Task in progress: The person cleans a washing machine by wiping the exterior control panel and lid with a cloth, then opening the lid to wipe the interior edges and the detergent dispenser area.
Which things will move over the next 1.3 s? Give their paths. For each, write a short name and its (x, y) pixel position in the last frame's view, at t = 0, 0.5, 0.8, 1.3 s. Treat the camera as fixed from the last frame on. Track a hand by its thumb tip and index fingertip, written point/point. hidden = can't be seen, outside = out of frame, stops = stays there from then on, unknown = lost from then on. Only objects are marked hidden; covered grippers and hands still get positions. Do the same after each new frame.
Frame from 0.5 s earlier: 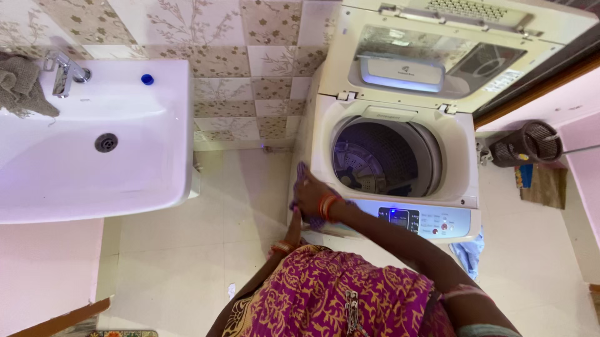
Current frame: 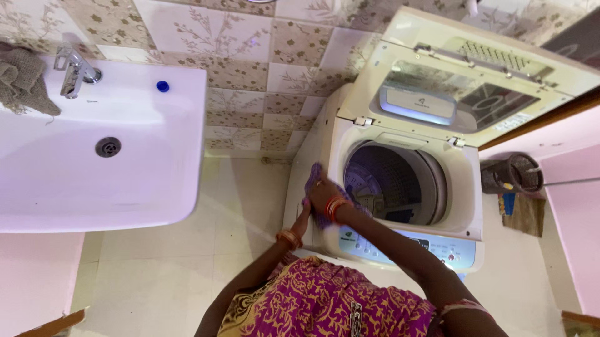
purple checked cloth: (318, 194) (319, 166) (318, 199) (306, 175)
left hand: (308, 201)/(313, 197) (317, 179)/(317, 175) (305, 199)/(301, 194) (301, 178)/(295, 172)
right hand: (314, 199)/(322, 195) (315, 174)/(314, 164) (312, 213)/(313, 206) (301, 182)/(300, 172)

